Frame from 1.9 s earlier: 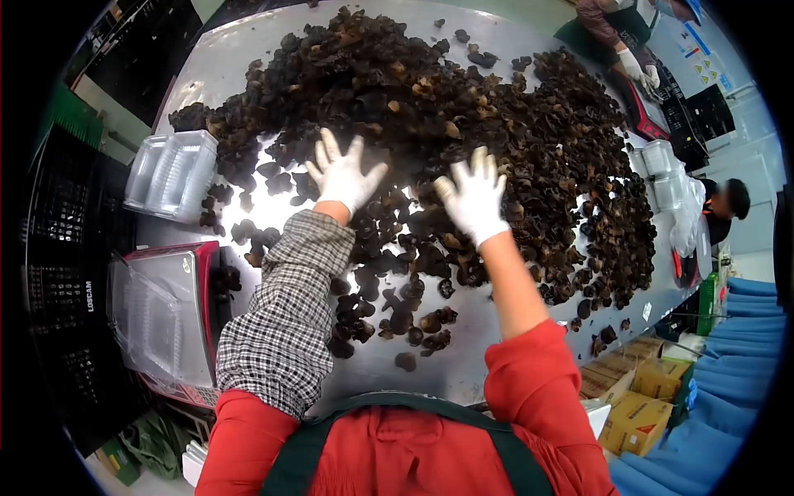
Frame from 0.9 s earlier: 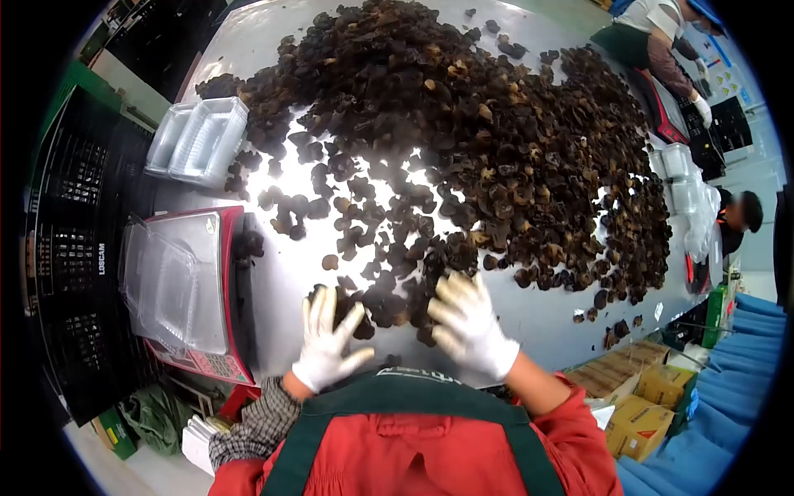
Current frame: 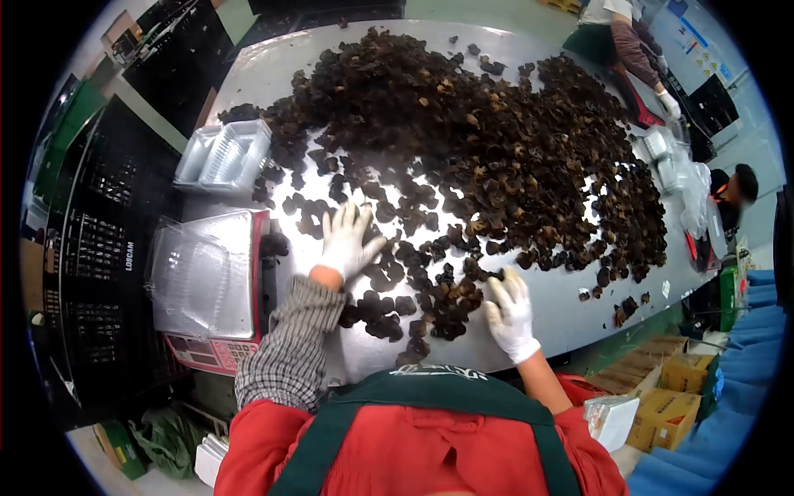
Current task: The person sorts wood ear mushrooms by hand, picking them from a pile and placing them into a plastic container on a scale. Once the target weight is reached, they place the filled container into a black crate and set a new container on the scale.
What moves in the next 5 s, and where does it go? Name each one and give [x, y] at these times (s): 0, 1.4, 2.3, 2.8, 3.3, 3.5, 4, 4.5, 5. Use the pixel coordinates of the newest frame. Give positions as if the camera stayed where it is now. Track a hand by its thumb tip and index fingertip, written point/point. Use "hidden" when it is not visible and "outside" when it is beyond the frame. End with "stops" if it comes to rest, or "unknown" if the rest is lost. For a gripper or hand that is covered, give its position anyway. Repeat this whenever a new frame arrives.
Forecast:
left hand: [384, 241]/[366, 206] [297, 174]/[264, 173] [380, 241]/[365, 207] [384, 330]/[363, 284] [379, 368]/[360, 327] [379, 368]/[367, 325] [358, 370]/[339, 333] [381, 317]/[379, 281] [339, 362]/[330, 334]
right hand: [487, 304]/[494, 281] [505, 313]/[523, 288] [417, 227]/[429, 193] [415, 311]/[414, 279] [423, 358]/[416, 334] [381, 359]/[376, 334] [382, 268]/[380, 258] [533, 363]/[546, 349] [391, 307]/[389, 292]

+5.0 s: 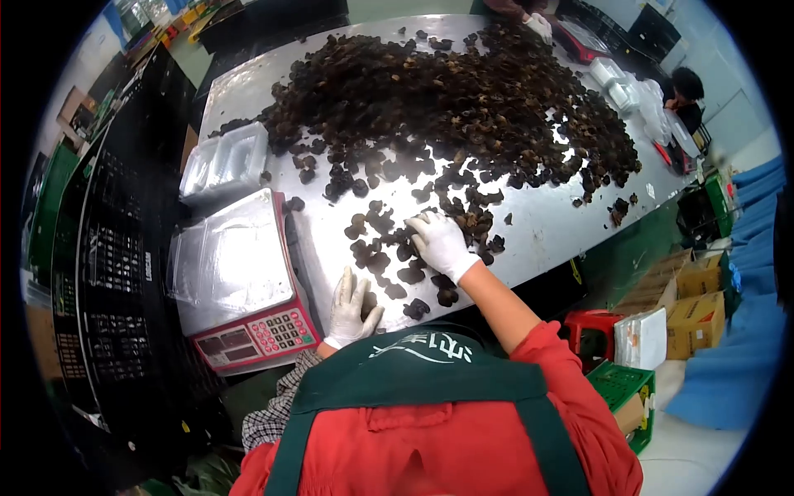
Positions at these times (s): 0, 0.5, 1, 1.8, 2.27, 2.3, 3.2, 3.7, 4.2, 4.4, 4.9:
handful of wood ear mushrooms: hidden hidden hidden hidden hidden hidden [413, 261] [413, 261] [404, 271] [415, 276] [407, 282]
left hand: [380, 309]/[366, 279] [389, 247]/[375, 215] [363, 260]/[358, 250] [373, 277]/[347, 251] [374, 199]/[373, 196] [374, 196]/[373, 193] [391, 305]/[358, 263] [368, 294]/[330, 263] [383, 314]/[354, 268] [388, 327]/[355, 279] [390, 328]/[362, 279]
right hand: [415, 237]/[411, 223] [487, 234]/[484, 231] [422, 231]/[417, 222] [413, 188]/[415, 187] [562, 265]/[571, 252] [550, 261]/[558, 248] [447, 252]/[452, 236] [448, 205]/[457, 193] [412, 283]/[405, 267] [490, 237]/[496, 227] [440, 300]/[451, 262]

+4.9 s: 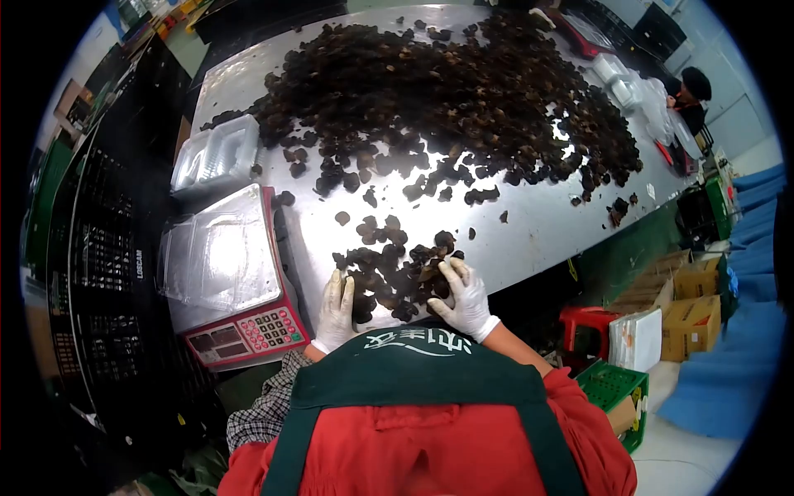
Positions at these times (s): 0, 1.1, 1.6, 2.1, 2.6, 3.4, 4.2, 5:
handful of wood ear mushrooms: [397, 280] [406, 286] [333, 184] [198, 249] [216, 260] stops
few wood ear mushroom pieces: hidden hidden hidden hidden [360, 238] [401, 242] [398, 208] [279, 195]
left hand: [379, 327]/[350, 277] [396, 303]/[406, 264] [332, 208]/[333, 168] [204, 262]/[184, 231] [141, 312]/[137, 301] [170, 301]/[168, 290] [160, 337]/[157, 327] [147, 335]/[148, 324]
right hand: [430, 300]/[442, 262] [420, 299]/[410, 258] [340, 200]/[331, 177] [189, 260]/[177, 239] [370, 204]/[371, 170] [407, 252]/[408, 240] [391, 214]/[390, 210] [278, 187]/[280, 181]

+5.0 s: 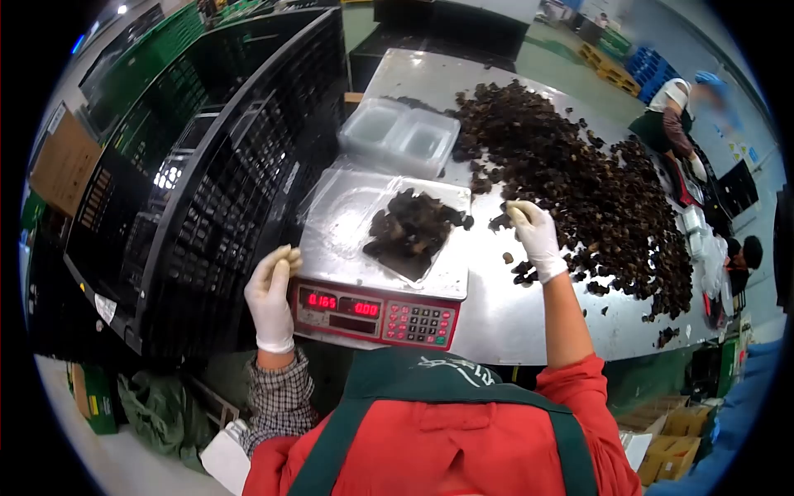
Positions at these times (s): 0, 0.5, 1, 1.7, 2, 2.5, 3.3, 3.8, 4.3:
clear plastic clamshell container: [382, 223] [382, 223] [382, 223] [382, 223] [382, 223] [382, 223] [382, 223] [384, 221] [404, 224]
wood ear mushroom piece: hidden hidden hidden [502, 212] [510, 210] [483, 162] hidden hidden hidden
left hand: [282, 260]/[288, 248] [272, 254]/[282, 239] [268, 243]/[285, 228] [274, 233]/[288, 223] [288, 228]/[302, 219] [300, 240]/[313, 231] [261, 244]/[285, 231] [297, 209]/[326, 219] [391, 274]/[403, 252]
right hand: [511, 209]/[508, 205] [496, 219]/[494, 212] [478, 231]/[476, 216] [606, 320]/[612, 326] [515, 229]/[514, 213] [471, 182]/[467, 173] [469, 215]/[468, 209] [462, 210]/[459, 207] [460, 220]/[456, 223]

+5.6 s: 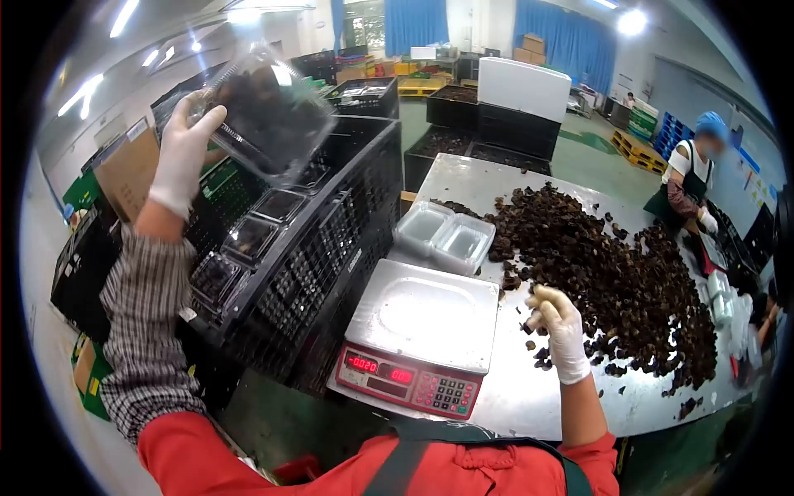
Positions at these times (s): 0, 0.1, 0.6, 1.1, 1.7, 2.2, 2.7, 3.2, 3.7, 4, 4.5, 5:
clear plastic clamshell container: [268, 114] [265, 138] hidden hidden hidden hidden hidden hidden hidden hidden hidden hidden
clear plastic clamshell container: hidden hidden hidden [439, 233] [442, 233] [421, 312] stops
handful of wood ear mushrooms: [263, 114] [265, 141] hidden hidden hidden hidden hidden hidden hidden hidden hidden hidden
small heap of wood ear mushrooms: hidden hidden hidden [554, 358] [554, 358] [554, 358] [556, 364] [544, 361] [557, 359] [562, 359] [570, 356] [570, 356]
left hand: [222, 106]/[216, 92] [243, 118]/[239, 109] [332, 129]/[325, 131] [476, 260]/[468, 255] [484, 240]/[480, 233] [509, 369]/[520, 331] [582, 388]/[587, 363] [549, 386]/[561, 355] [553, 383]/[559, 349] stops
right hand: [542, 302]/[537, 289] [553, 330]/[548, 322] [551, 400]/[551, 398] [552, 397]/[551, 395] [549, 398]/[550, 396] [607, 408]/[611, 401] [619, 403]/[619, 401] [627, 355]/[637, 341] [602, 367]/[601, 355] [610, 351]/[605, 344] [672, 415]/[673, 406] [621, 335]/[622, 317]

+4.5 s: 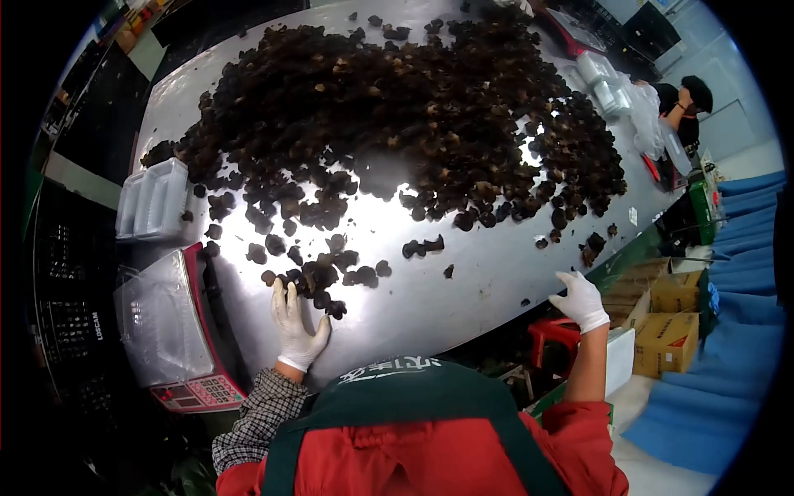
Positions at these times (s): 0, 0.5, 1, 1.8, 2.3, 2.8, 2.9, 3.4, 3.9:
small heap of wood ear mushrooms: [320, 277] [320, 277] [320, 277] [324, 269] [335, 270] [333, 269] [333, 270] [321, 322] [327, 330]
left hand: [320, 318]/[291, 284] [320, 316]/[286, 282] [319, 317]/[284, 282] [320, 316]/[280, 283] [320, 316]/[276, 285] [323, 311]/[267, 275] [318, 301]/[267, 263] [321, 352]/[267, 314] [325, 379]/[280, 340]
right hand: [558, 292]/[559, 276] [412, 194]/[402, 164] [397, 133]/[416, 116] [320, 249]/[329, 212] [291, 214]/[304, 191] [322, 222]/[338, 191] [307, 236]/[327, 206] [298, 299]/[303, 274] [350, 297]/[351, 280]

